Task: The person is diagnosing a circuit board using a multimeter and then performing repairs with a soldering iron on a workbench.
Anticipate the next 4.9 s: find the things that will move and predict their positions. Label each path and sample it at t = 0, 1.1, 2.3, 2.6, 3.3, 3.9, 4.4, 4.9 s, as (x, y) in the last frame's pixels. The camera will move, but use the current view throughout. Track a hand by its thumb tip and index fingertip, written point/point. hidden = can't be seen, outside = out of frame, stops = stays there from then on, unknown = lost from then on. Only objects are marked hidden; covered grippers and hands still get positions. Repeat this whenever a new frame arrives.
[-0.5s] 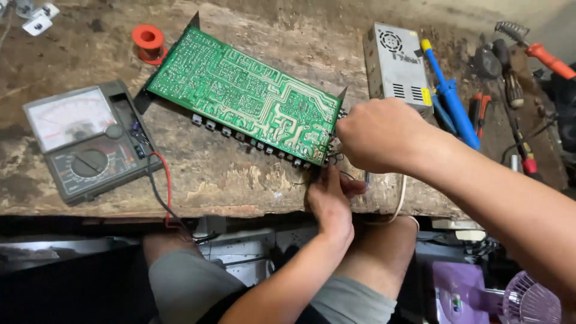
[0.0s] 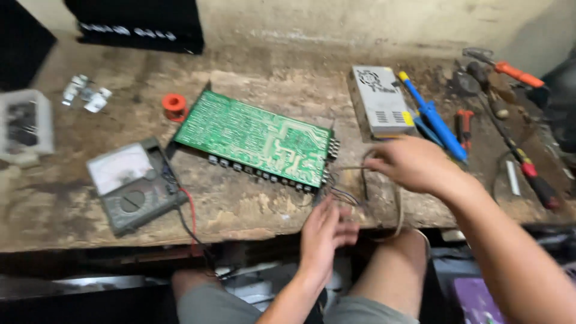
green circuit board: (255, 140) (282, 143) stops
red multimeter probe: hidden (199, 254) (278, 244) (312, 240) (323, 114) (325, 123) stops
black multimeter probe: hidden hidden (371, 191) (370, 144) (358, 134) stops
white power cable: (399, 202) (397, 190) stops
left hand: (331, 209)/(330, 198) (222, 254)/(199, 250) unknown
right hand: (369, 163)/(377, 164) (352, 184)/(356, 157) (368, 184)/(354, 216) (355, 131)/(357, 124) (346, 127)/(347, 125) stops

